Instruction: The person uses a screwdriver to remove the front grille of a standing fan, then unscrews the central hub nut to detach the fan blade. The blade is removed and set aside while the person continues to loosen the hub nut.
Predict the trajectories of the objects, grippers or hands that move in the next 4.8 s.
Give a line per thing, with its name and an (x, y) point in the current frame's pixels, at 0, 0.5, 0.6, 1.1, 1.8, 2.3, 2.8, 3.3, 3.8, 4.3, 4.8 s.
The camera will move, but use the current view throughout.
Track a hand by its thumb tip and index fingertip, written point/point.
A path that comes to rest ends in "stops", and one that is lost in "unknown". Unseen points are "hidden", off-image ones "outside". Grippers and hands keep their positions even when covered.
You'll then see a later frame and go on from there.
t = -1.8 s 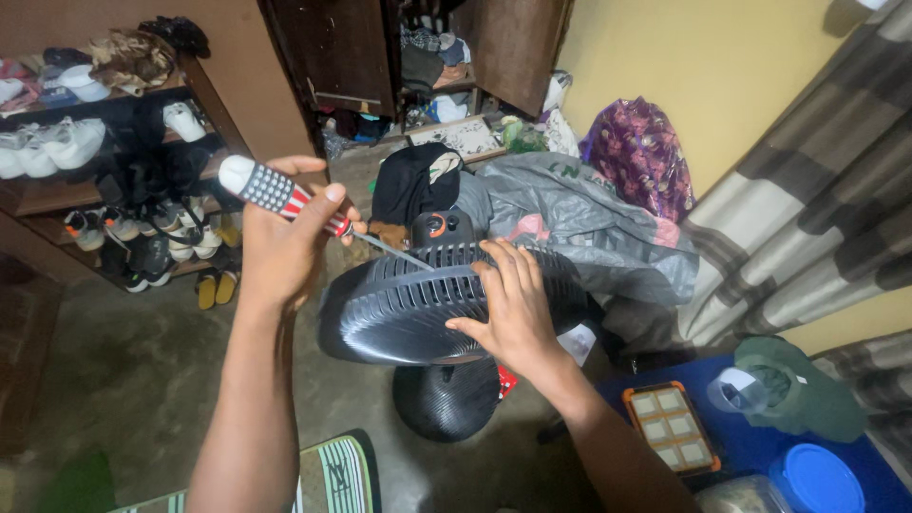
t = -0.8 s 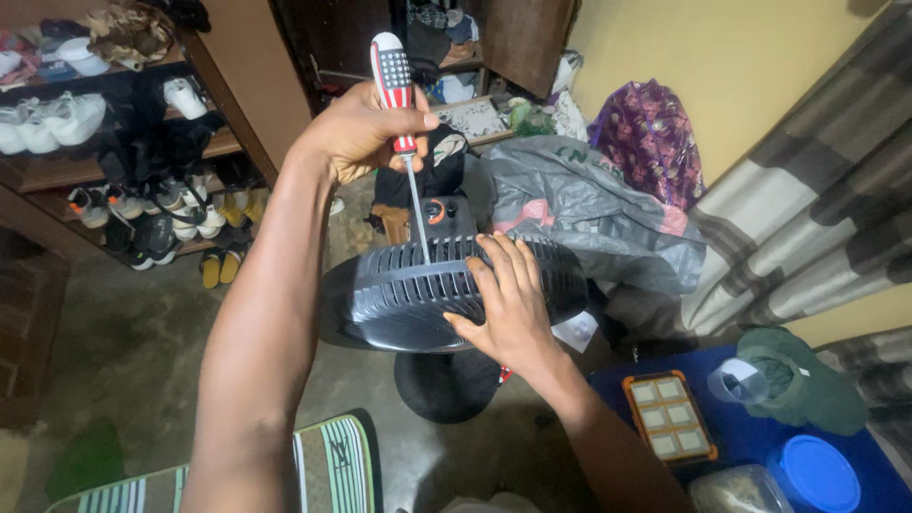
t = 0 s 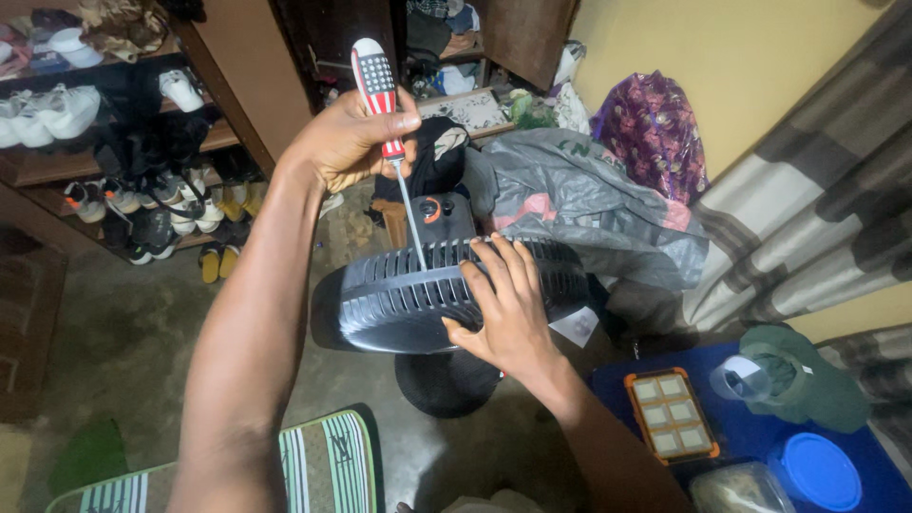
screwdriver with American flag handle: (390, 143) (382, 154) (386, 159) (320, 236) (336, 404) (320, 392) (275, 322) (278, 313) (340, 188) (408, 167) (411, 190)
round black front fan grille: (442, 313) (438, 319) (435, 322) (424, 328) (429, 323) (426, 326) (423, 328) (415, 331) (419, 339) (427, 336) (431, 343)
left hand: (412, 117)/(409, 120) (416, 139)/(407, 139) (424, 147)/(412, 152) (393, 264)/(367, 237) (405, 386)/(369, 374) (383, 370)/(352, 360) (321, 302)/(298, 292) (327, 296)/(308, 283) (350, 147)/(347, 152) (429, 140)/(428, 152) (445, 201)/(434, 202)
right hand: (448, 320)/(466, 263) (446, 327)/(462, 271) (443, 331)/(458, 274) (438, 334)/(452, 276) (444, 340)/(455, 277) (450, 335)/(459, 277) (455, 329)/(463, 287) (453, 334)/(464, 303) (457, 336)/(469, 319) stops

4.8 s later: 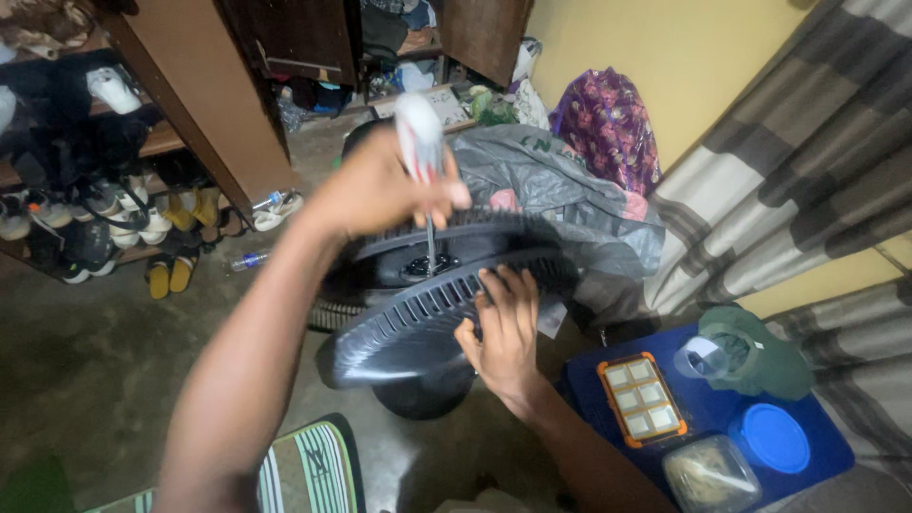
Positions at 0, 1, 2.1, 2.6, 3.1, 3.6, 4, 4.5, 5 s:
screwdriver with American flag handle: (425, 171) (303, 404) (345, 441) (457, 394) (562, 354) (578, 294) (574, 256) (569, 242) (557, 258)
round black front fan grille: (442, 325) (443, 330) (475, 416) (584, 395) (677, 319) (650, 242) (605, 199) (567, 114) (490, 238)
left hand: (459, 180)/(446, 183) (314, 391)/(318, 398) (367, 446)/(365, 455) (478, 411)/(481, 399) (580, 359)/(574, 370) (594, 308)/(591, 303) (585, 267)/(576, 261) (578, 213)/(570, 209) (567, 261)/(559, 258)
right hand: (472, 318)/(481, 298) (471, 331)/(478, 305) (575, 447)/(559, 436) (701, 463)/(687, 457) (788, 397)/(776, 388) (696, 311)/(689, 304) (615, 264)/(627, 254) (582, 153)/(571, 157) (568, 205)/(557, 205)

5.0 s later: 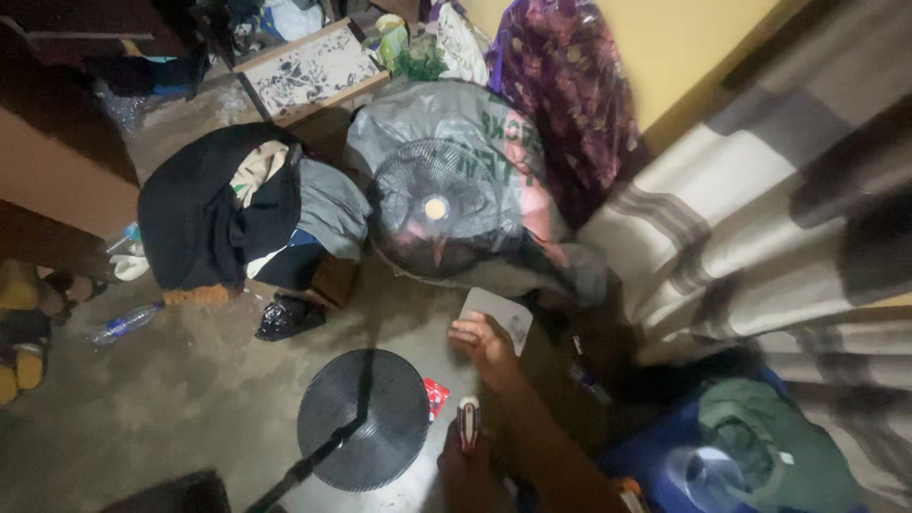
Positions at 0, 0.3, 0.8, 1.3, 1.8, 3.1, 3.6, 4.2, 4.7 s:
screwdriver with American flag handle: (469, 427) outside outside outside outside outside outside outside outside
left hand: (484, 437)/(474, 421) outside/(474, 501) outside outside outside outside outside outside outside
right hand: (482, 319)/(467, 310) (487, 451)/(472, 434) outside outside outside outside outside outside outside

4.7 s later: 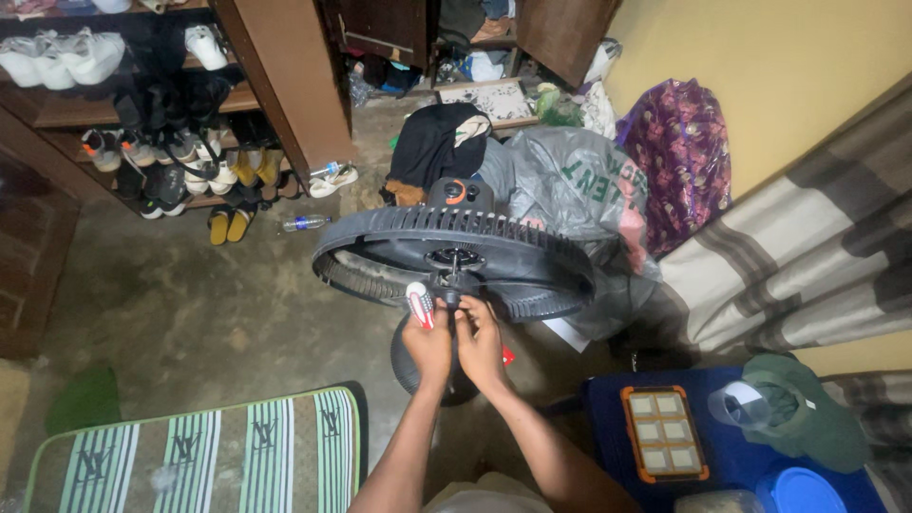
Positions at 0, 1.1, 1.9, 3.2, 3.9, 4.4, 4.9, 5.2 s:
screwdriver with American flag handle: (422, 309) (390, 277) (384, 280) (382, 285) (383, 287) (377, 295) (496, 386) (546, 396)
small black hub nut: (452, 298) (449, 296) (451, 305) (448, 299) (449, 301) (456, 341) (533, 390) (600, 396)
left hand: (440, 302)/(441, 304) (427, 261)/(403, 278) (410, 262)/(402, 284) (406, 266)/(400, 288) (408, 268)/(404, 290) (400, 275)/(399, 302) (511, 401)/(507, 402) (558, 414)/(555, 415)
right hand: (461, 313)/(463, 300) (456, 296)/(447, 296) (448, 313)/(446, 310) (463, 303)/(439, 311) (455, 300)/(442, 309) (466, 344)/(457, 347) (506, 429)/(510, 415) (554, 437)/(555, 421)

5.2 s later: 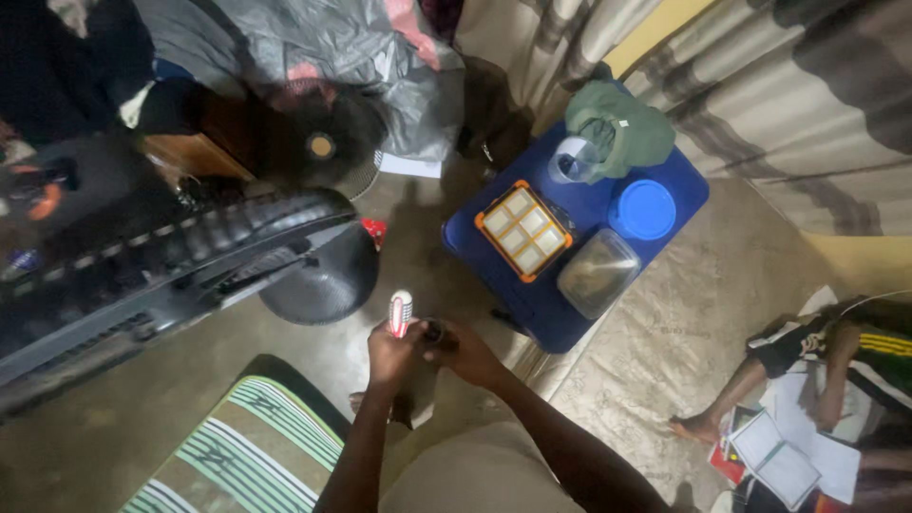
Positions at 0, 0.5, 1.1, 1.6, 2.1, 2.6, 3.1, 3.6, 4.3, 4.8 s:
screwdriver with American flag handle: (400, 316) (448, 259) (443, 263) (446, 211) (433, 208) (383, 188) (345, 170) (359, 249) (371, 315) (225, 479)
small black hub nut: (432, 333) (493, 205) (427, 121) (368, 47) (368, 47) (368, 47) (368, 47) (368, 47) hidden hidden
blue lap table: (581, 221) (581, 221) (581, 221) (580, 204) (574, 213) (533, 186) (495, 163) (476, 159) (479, 173) (479, 173)
left hand: (422, 326)/(420, 326) (459, 261)/(451, 266) (455, 267)/(448, 268) (461, 207)/(447, 208) (452, 205)/(441, 220) (403, 183)/(394, 199) (365, 162)/(366, 175) (373, 238)/(375, 250) (380, 315)/(369, 318) (244, 453)/(252, 446)
right hand: (430, 353)/(424, 333) (470, 235)/(478, 233) (477, 226)/(473, 206) (582, 321)/(587, 320) (595, 269)/(583, 265) (539, 250)/(536, 243) (459, 228)/(477, 210) (444, 240)/(426, 233) (448, 289)/(441, 291) (296, 350)/(290, 350)

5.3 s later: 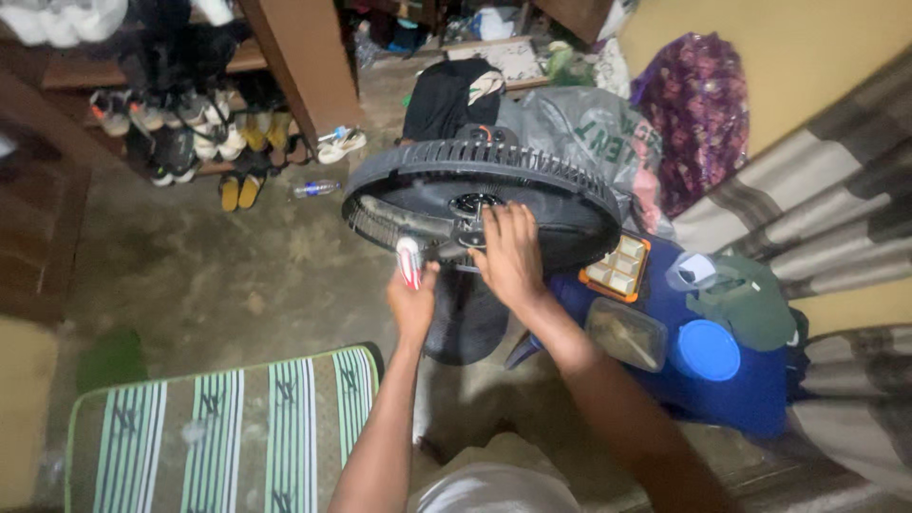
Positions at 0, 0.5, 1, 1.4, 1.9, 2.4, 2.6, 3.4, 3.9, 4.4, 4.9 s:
screwdriver with American flag handle: (410, 268) (393, 230) (403, 229) (406, 233) (409, 240) (450, 250) (466, 245) (473, 242) (474, 241) (464, 243) (453, 276)
translucent fan blade: (467, 239) (465, 231) (468, 234) (471, 236) (472, 236) (478, 236) (484, 238) (498, 241) (488, 237) (477, 240) (465, 272)
left hand: (436, 260)/(426, 262) (418, 204)/(410, 207) (424, 205)/(418, 207) (427, 210)/(423, 212) (431, 217)/(419, 215) (471, 227)/(467, 238) (492, 223)/(477, 229) (500, 219)/(483, 219) (511, 228)/(488, 225) (499, 235)/(468, 230) (485, 269)/(457, 265)
right hand: (473, 253)/(486, 210) (473, 238)/(473, 218) (479, 245)/(479, 226) (481, 248)/(482, 228) (486, 247)/(482, 227) (481, 245)/(485, 227) (491, 237)/(492, 226) (485, 202)/(488, 219) (484, 211)/(485, 225) (477, 211)/(473, 218) (497, 194)/(492, 195)

